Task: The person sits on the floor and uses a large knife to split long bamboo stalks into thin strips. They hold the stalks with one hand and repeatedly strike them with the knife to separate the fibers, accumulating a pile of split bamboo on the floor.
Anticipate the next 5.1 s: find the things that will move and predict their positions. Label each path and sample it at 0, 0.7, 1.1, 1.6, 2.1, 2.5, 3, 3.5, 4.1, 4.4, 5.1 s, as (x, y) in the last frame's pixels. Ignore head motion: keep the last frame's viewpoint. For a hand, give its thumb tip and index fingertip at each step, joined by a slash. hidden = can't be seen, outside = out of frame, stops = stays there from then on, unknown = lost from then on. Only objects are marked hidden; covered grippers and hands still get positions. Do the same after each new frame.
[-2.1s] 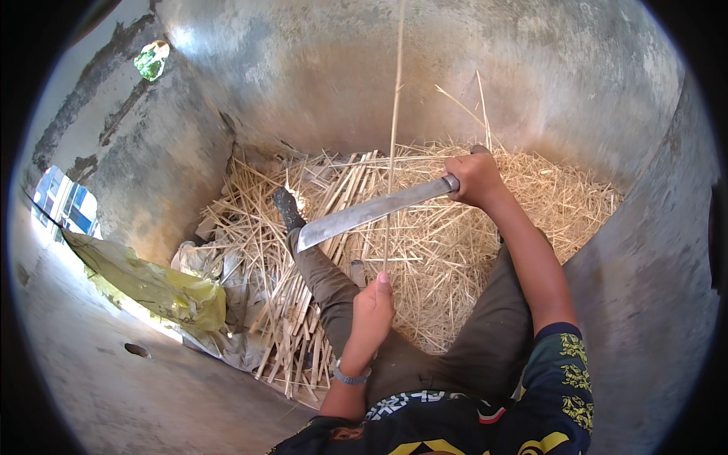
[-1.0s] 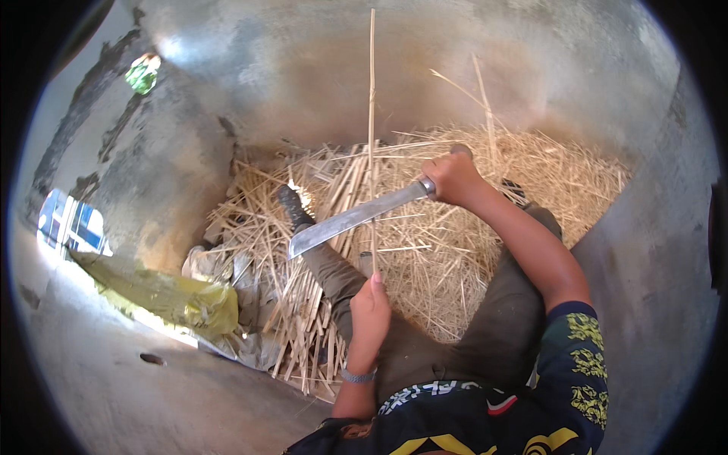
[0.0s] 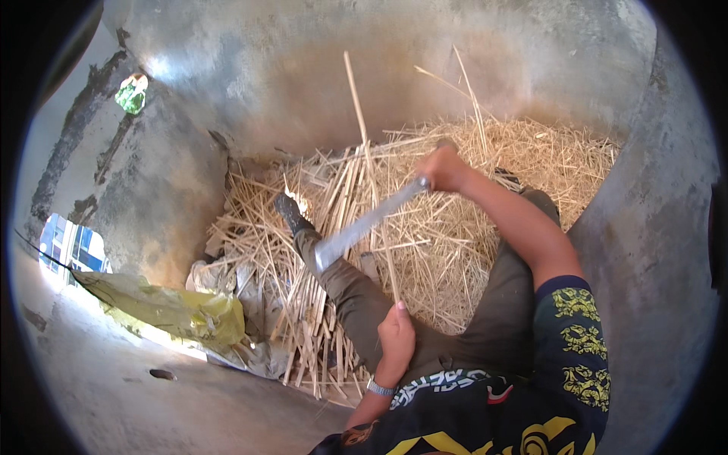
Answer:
large machete knife: (387, 207) (400, 120) (370, 113) (364, 118) (381, 178) (375, 138) (373, 143) (371, 223) (369, 216) (369, 182) (396, 137)
long thin bamboo strip: (378, 207) (390, 202) (405, 195) (388, 188) (376, 199) (367, 208) (370, 212) (371, 218) (378, 230) (384, 224) (382, 208)
left hand: (400, 304)/(407, 319) (408, 307)/(416, 325) (410, 300)/(419, 318) (390, 216)/(400, 228) (378, 240)/(374, 249) (379, 264)/(374, 271) (374, 273)/(372, 281) (378, 274)/(378, 285) (383, 289)/(387, 304) (390, 294)/(396, 311) (387, 294)/(393, 313)
right hand: (427, 173)/(432, 172) (447, 146)/(452, 145) (405, 175)/(403, 170) (404, 164)/(426, 173) (431, 155)/(436, 154) (421, 150)/(431, 149) (426, 166)/(432, 166) (418, 188)/(423, 186) (410, 198)/(415, 195) (419, 179)/(425, 176) (428, 150)/(438, 155)

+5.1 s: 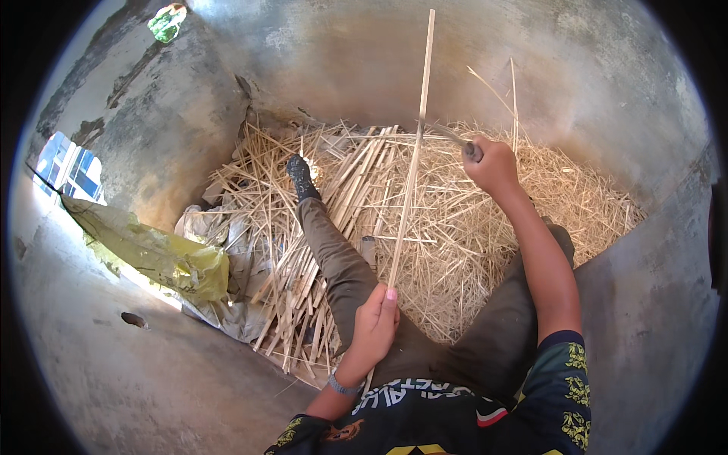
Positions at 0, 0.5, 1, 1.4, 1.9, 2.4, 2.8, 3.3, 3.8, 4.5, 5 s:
large machete knife: (438, 130) (416, 137) (390, 195) (394, 192) (498, 111) (577, 152) (521, 139) (466, 134) (442, 144) (454, 119) (412, 177)
long thin bamboo strip: (408, 199) (403, 203) (386, 210) (391, 218) (423, 234) (501, 243) (463, 213) (432, 215) (425, 210) (399, 211) (408, 203)
left hand: (392, 290)/(392, 310) (388, 286)/(384, 293) (375, 285)/(372, 297) (376, 299)/(371, 310) (390, 313)/(383, 326) (427, 337)/(417, 345) (423, 293)/(418, 309) (407, 292)/(407, 315) (411, 291)/(412, 315) (391, 294)/(392, 309) (394, 285)/(394, 312)
right hand: (467, 152)/(475, 160) (466, 160)/(469, 162) (444, 184)/(450, 184) (452, 180)/(458, 180) (519, 144)/(523, 143) (562, 162)/(566, 169) (521, 164)/(525, 168) (492, 166)/(497, 173) (481, 176)/(488, 180) (490, 159)/(493, 166) (472, 197)/(480, 199)

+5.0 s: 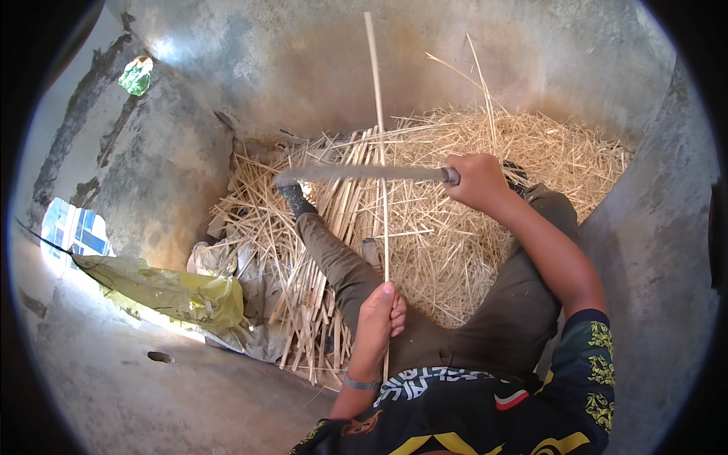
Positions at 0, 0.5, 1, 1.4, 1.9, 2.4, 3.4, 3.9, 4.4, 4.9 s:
large machete knife: (387, 173) (375, 206) (371, 135) (381, 112) (370, 212) (392, 159) (388, 193) (375, 186) (383, 200) (406, 134)
long thin bamboo strip: (384, 199) (383, 221) (393, 206) (405, 204) (377, 197) (373, 203) (373, 231) (386, 225) stops
left hand: (387, 279)/(392, 305) (374, 272)/(377, 300) (385, 280)/(388, 312) (388, 289)/(391, 317) (374, 249)/(372, 260) (364, 252)/(361, 267) (383, 273)/(385, 289) (390, 260)/(389, 273) (383, 263)/(379, 272) (376, 283)/(373, 295)
right hand: (450, 179)/(457, 179) (428, 188)/(434, 185) (420, 164)/(429, 163) (416, 178)/(415, 178) (432, 192)/(440, 190) (448, 175)/(457, 178) (437, 177)/(444, 182) (428, 188)/(440, 192) (437, 191)/(447, 189) (451, 158)/(456, 168)

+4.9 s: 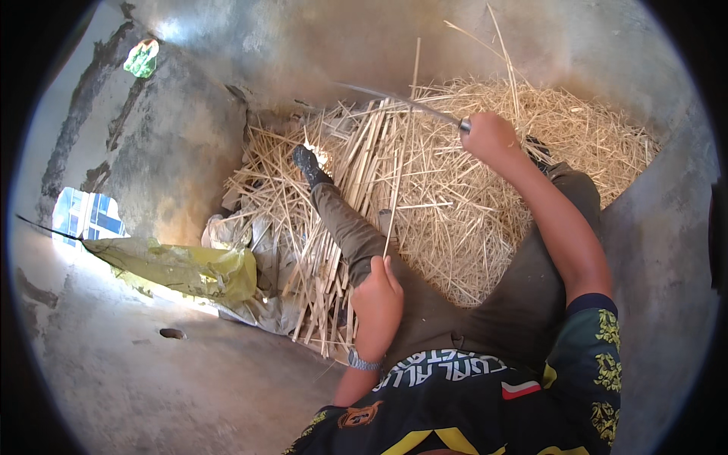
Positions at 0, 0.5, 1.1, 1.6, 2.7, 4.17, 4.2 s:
large machete knife: (419, 106) (402, 141) (447, 110) (451, 131) (396, 159) (547, 60) (547, 62)
long thin bamboo strip: (395, 202) (380, 218) (393, 227) (402, 241) (428, 191) (407, 177) (409, 173)
left hand: (387, 261)/(384, 274) (383, 279)/(381, 291) (382, 277)/(378, 288) (387, 287)/(381, 297) (415, 258)/(422, 282) (389, 261)/(400, 285) (389, 256)/(401, 280)
right hand: (467, 132)/(471, 142) (457, 146)/(460, 148) (480, 136)/(481, 140) (484, 147)/(491, 143) (464, 157)/(470, 156) (523, 100)/(528, 107) (520, 104)/(526, 111)

